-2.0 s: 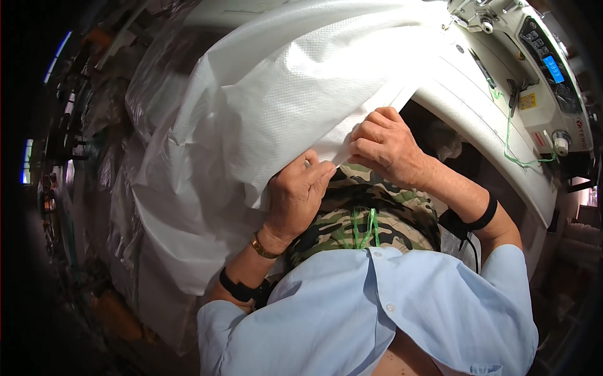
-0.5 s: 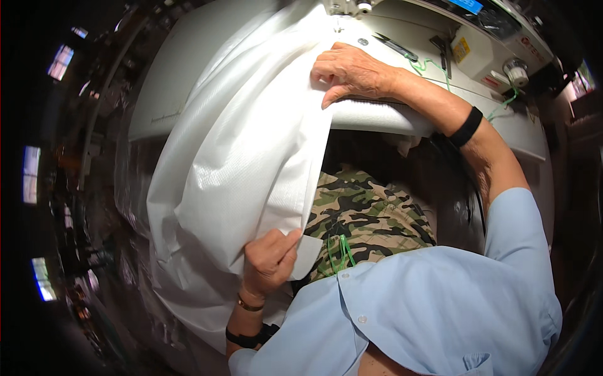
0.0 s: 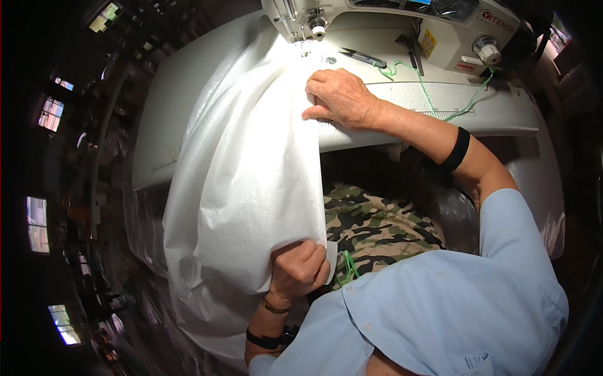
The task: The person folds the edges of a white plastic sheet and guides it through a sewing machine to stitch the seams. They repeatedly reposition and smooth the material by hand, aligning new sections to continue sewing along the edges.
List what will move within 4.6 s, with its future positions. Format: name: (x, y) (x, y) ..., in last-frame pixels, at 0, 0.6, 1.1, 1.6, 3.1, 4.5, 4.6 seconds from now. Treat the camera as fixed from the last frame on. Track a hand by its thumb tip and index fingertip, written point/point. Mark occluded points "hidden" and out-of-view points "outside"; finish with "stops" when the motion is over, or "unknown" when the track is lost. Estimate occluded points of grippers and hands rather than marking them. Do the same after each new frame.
white woven plastic sheet: (240, 179) (232, 171) (225, 162) (223, 176) (201, 173) (190, 156) (190, 156)
left hand: (319, 256)/(323, 251) (316, 187)/(306, 197) (322, 111)/(314, 116) (319, 99)/(309, 81) (254, 237)/(252, 226) (198, 172)/(198, 166) (208, 175)/(207, 167)
right hand: (306, 120)/(317, 98) (306, 105)/(314, 88) (312, 93)/(314, 85) (315, 82)/(312, 72) (303, 128)/(299, 122) (328, 172)/(332, 182) (326, 171)/(329, 181)

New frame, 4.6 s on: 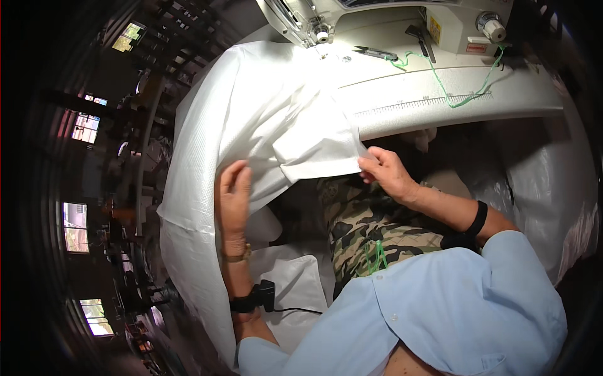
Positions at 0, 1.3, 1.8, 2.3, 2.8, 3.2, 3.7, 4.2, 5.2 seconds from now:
white woven plastic sheet: (226, 155) (224, 181) (222, 177) (207, 195) (249, 192) (260, 203) (254, 194) (256, 207) (255, 200)
left hand: (243, 170)/(242, 164) (248, 214)/(236, 208) (255, 301)/(252, 289) (155, 283)/(159, 281) (256, 231)/(251, 225) (352, 259)/(332, 259) (281, 276)/(276, 262) (314, 243)/(306, 235) (266, 226)/(266, 219)
right hand: (351, 163)/(356, 173) (343, 214)/(337, 221) (256, 150)/(248, 151) (248, 193)/(235, 203) (296, 225)/(289, 231) (332, 214)/(325, 217) (313, 223)/(310, 234) (319, 274)/(325, 271) (314, 204)/(322, 215)

